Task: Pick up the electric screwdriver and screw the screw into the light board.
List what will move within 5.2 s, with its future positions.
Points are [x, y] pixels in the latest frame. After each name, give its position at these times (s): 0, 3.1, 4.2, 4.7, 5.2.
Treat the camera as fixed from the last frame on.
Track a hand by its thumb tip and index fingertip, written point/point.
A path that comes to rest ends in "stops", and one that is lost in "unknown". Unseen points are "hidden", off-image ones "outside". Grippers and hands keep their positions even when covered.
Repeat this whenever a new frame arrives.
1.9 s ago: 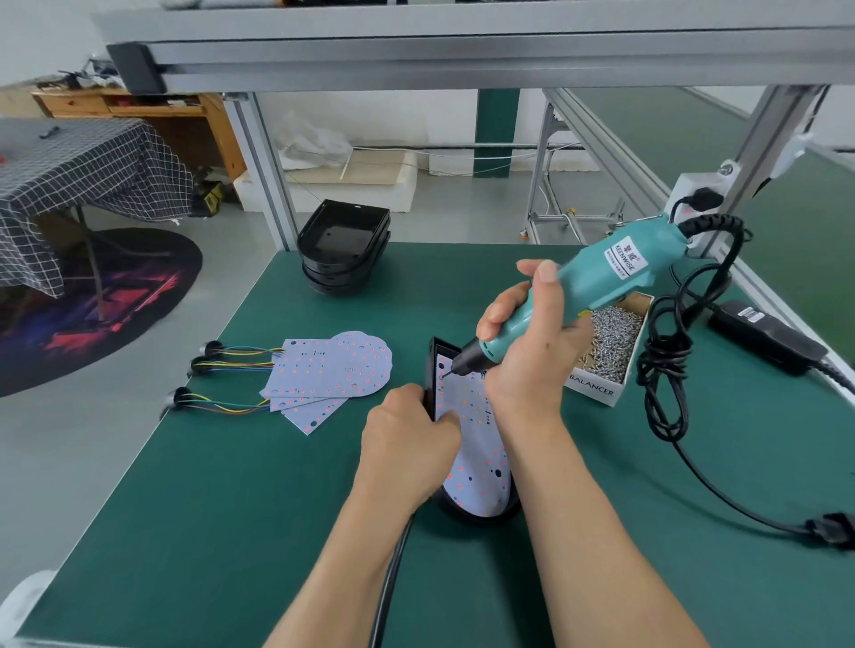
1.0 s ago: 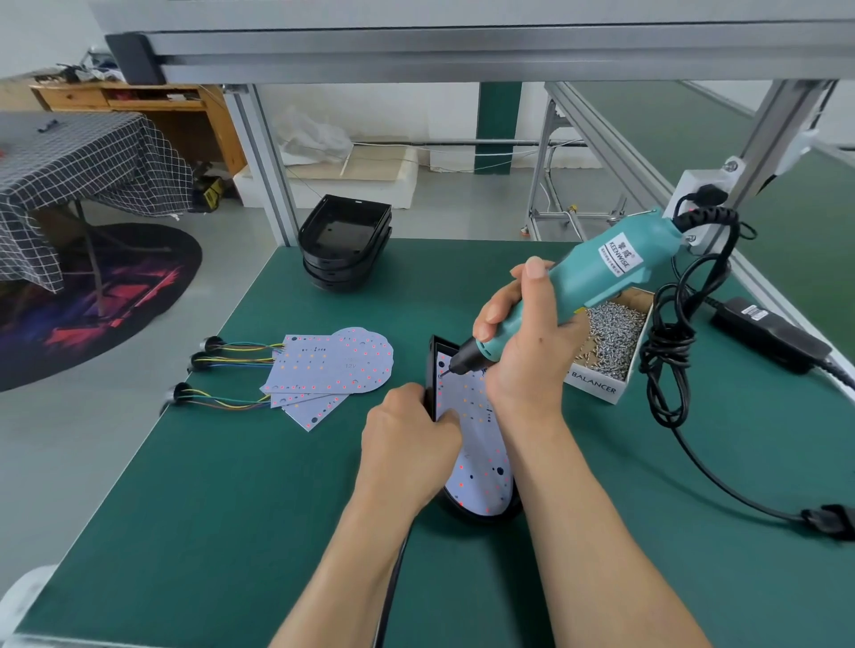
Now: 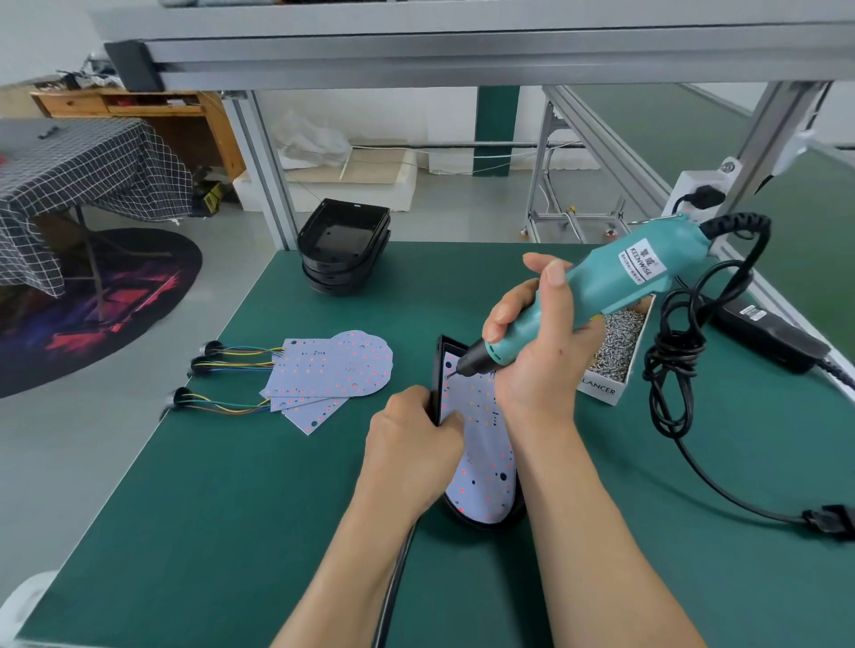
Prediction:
teal electric screwdriver: [590, 286] hidden hidden hidden [732, 437]
black housing with light board fitted: [480, 436] [488, 457] stops
small silver screw: hidden hidden [579, 422] [547, 457] [516, 490]
left hand: [449, 412]/[428, 429] [572, 427]/[569, 422] [564, 423]/[572, 417] [585, 457]/[554, 366] [447, 443]/[412, 443]

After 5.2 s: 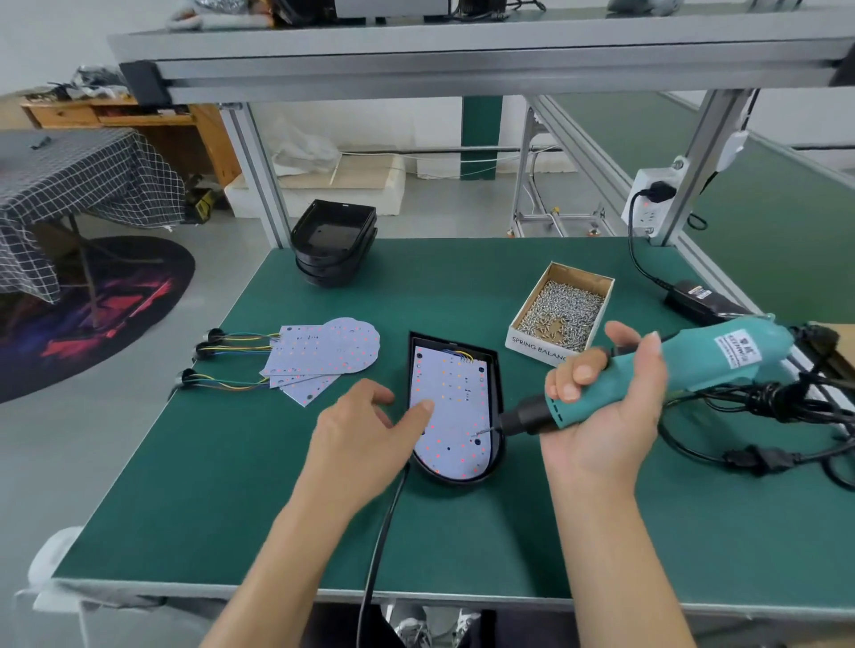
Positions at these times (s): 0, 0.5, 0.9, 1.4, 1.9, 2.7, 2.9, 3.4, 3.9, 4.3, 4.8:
teal electric screwdriver: [648, 375] [595, 366] [584, 367] [583, 361] [581, 363] [572, 362] [575, 357] [665, 402] [578, 415] [573, 429] [575, 459]
black housing with light board fitted: [453, 408] [452, 409] [450, 407] [452, 406] [451, 407] [449, 408] [452, 408] [446, 412] [438, 361] [424, 319] [450, 303]
small silver screw: [481, 432] [456, 443] [451, 446] [451, 446] [450, 447] [448, 448] hidden hidden hidden hidden hidden
left hand: [426, 402]/[395, 405] [431, 432]/[409, 433] [432, 432]/[411, 432] [435, 429]/[411, 432] [434, 429]/[412, 432] [435, 430]/[409, 435] [435, 431]/[411, 435] [419, 426]/[412, 429] [417, 387]/[419, 360] [404, 357]/[405, 325] [415, 353]/[417, 303]
right hand: [641, 336]/[606, 335] [565, 338]/[538, 338] [551, 343]/[530, 343] [548, 339]/[526, 340] [542, 340]/[524, 360] [529, 343]/[510, 346] [542, 337]/[515, 337] [660, 361]/[655, 372] [562, 402]/[579, 413] [564, 401]/[596, 429] [577, 314]/[538, 299]

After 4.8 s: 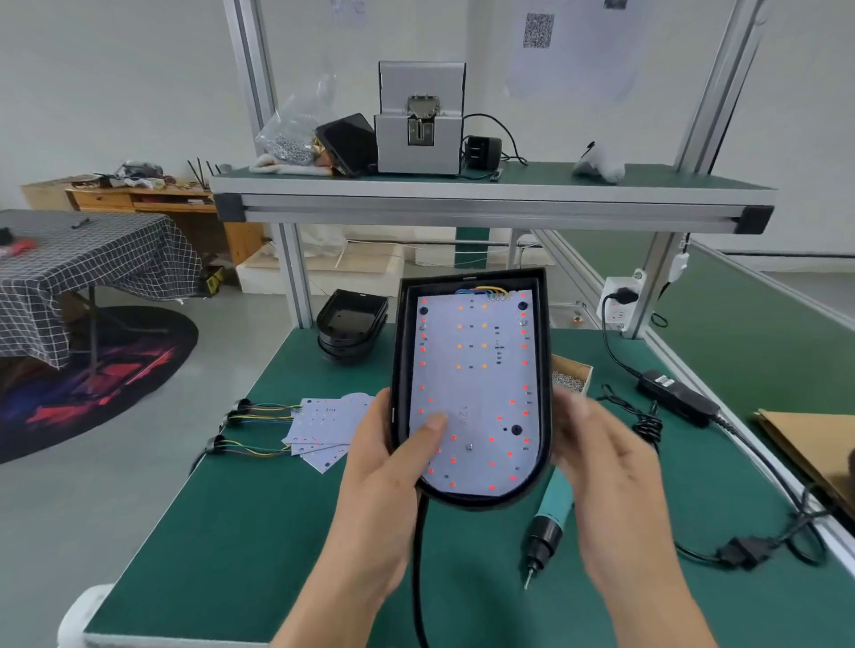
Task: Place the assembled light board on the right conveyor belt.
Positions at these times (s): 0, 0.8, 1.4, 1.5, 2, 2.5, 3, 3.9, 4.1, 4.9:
black housing with light board fitted: [473, 386] [486, 475] [478, 492] [478, 494] [476, 495] [477, 498] [453, 493] [334, 334] [364, 443] [490, 494]
left hand: [442, 421]/[443, 384] [450, 372]/[422, 439] [454, 397]/[451, 422] [455, 397]/[450, 424] [429, 403]/[455, 399] [432, 404]/[453, 406] [415, 403]/[429, 409] [294, 320]/[328, 319] [353, 366]/[379, 389] [448, 414]/[479, 422]
right hand: [556, 396]/[529, 385] [497, 388]/[501, 369] [485, 402]/[490, 386] [485, 403]/[491, 387] [488, 409]/[488, 393] [491, 412]/[494, 404] [500, 441]/[488, 402] [485, 553]/[488, 548] [581, 429]/[571, 414] [505, 380]/[481, 390]

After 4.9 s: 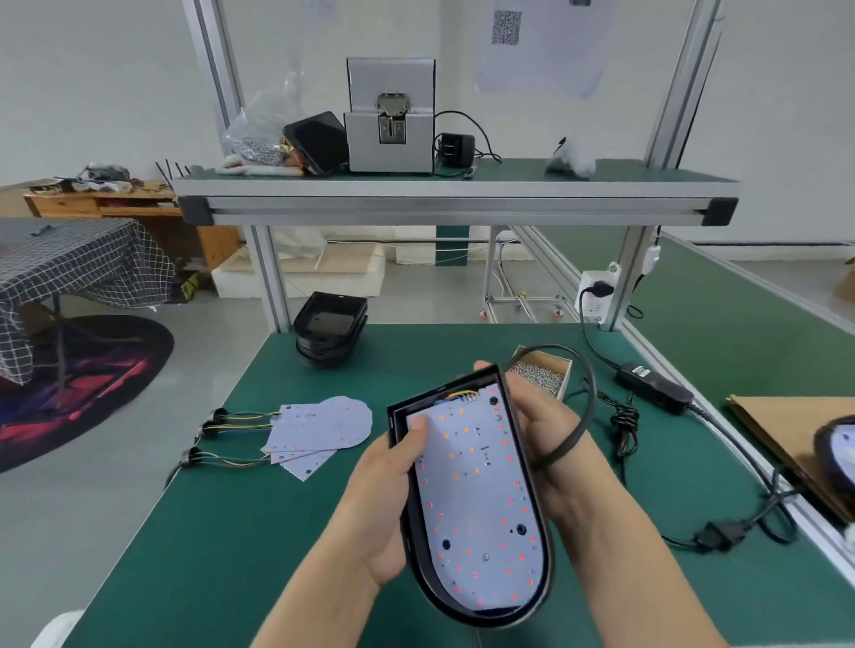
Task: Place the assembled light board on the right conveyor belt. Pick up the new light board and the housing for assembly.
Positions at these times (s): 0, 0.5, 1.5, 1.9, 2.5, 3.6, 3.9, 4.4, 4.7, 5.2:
black housing with light board fitted: [472, 494] [611, 425] outside outside hidden hidden hidden hidden hidden hidden
black plastic housing: [330, 319] [330, 319] [330, 319] [330, 319] [330, 319] [330, 319] [328, 314] [345, 303] [403, 378] [417, 436]
left hand: [427, 415]/[459, 422] [543, 361]/[565, 362] outside outside outside [364, 462]/[377, 457] [363, 462]/[376, 462] [367, 456]/[377, 454] [347, 448]/[359, 456] [253, 432]/[259, 404]
right hand: [483, 379]/[461, 389] [696, 464]/[614, 433] unknown

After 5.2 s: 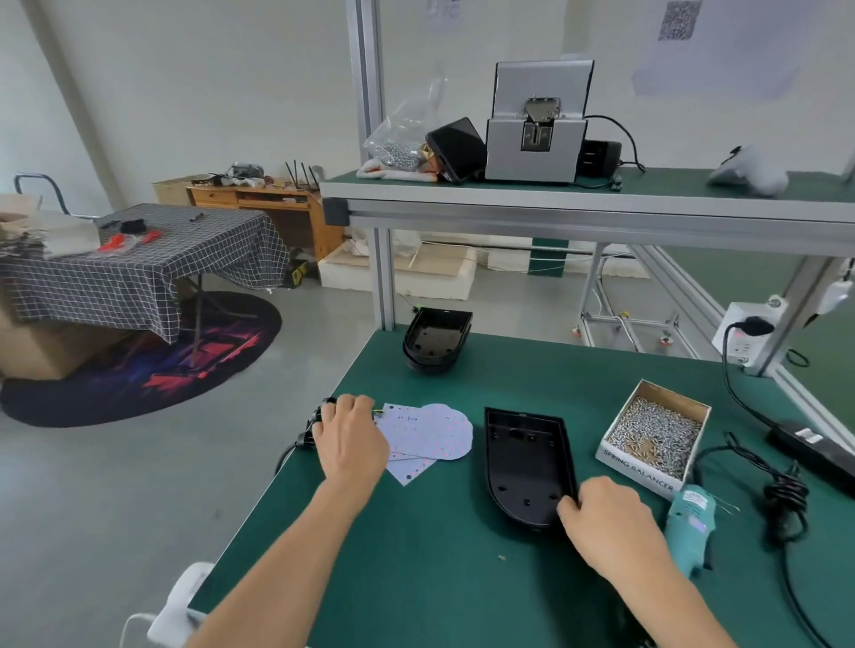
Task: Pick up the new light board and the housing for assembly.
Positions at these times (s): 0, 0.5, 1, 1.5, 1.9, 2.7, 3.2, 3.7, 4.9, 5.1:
black plastic housing: [529, 466] [523, 497] [528, 517] [528, 517] [528, 517] [528, 517] [542, 492] [543, 496] [549, 460] [645, 363]
white light board with cable: [425, 432] [418, 421] [425, 351] [536, 473] [726, 470] [596, 537] [607, 534] [580, 532] [620, 570] [616, 537]
left hand: [360, 427]/[367, 400] [352, 394]/[359, 397] [372, 315]/[371, 315] [382, 410]/[371, 368] [255, 402]/[258, 413] [531, 427]/[510, 417] [487, 464]/[481, 466] [493, 448]/[476, 448] [415, 388]/[492, 410] [439, 445]/[458, 457]
right hand: [568, 496]/[590, 519] [559, 525]/[591, 546] [437, 394]/[459, 324] [468, 335]/[461, 353] [702, 277]/[668, 275] [572, 387]/[564, 410] [568, 398]/[566, 423] [544, 386]/[539, 404] [560, 412]/[577, 454] [633, 366]/[627, 394]

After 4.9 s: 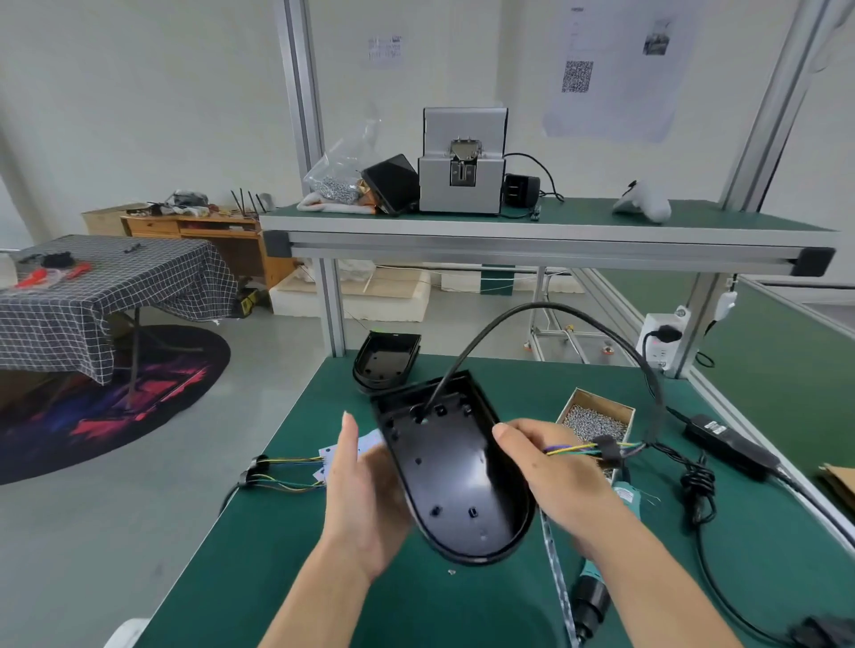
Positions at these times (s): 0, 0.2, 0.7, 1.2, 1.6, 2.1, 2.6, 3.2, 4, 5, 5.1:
black plastic housing: [454, 465] [519, 375] [593, 251] [502, 319] [457, 375] [433, 423] [453, 443] [430, 464] [439, 487] [493, 477] [497, 471]
white light board with cable: [556, 568] [553, 537] [638, 437] [571, 492] [530, 541] [542, 537] [546, 574] [524, 579] [492, 585] [488, 556] [493, 567]
left hand: [357, 412]/[434, 427] [386, 466]/[406, 476] [448, 530]/[447, 542] [432, 322]/[463, 315] [418, 352]/[448, 362] [434, 375]/[448, 399] [394, 365]/[435, 377] [419, 397]/[435, 389] [440, 421]/[448, 432] [459, 422]/[471, 411] [458, 415]/[470, 415]
right hand: [492, 423]/[511, 462] [551, 377]/[547, 402] [624, 259]/[603, 286] [523, 344]/[511, 354] [502, 361]/[449, 394] [480, 403]/[450, 398] [472, 431]/[461, 415] [446, 432]/[460, 426] [444, 433]/[454, 444] [466, 418]/[465, 423] [463, 420]/[453, 426]

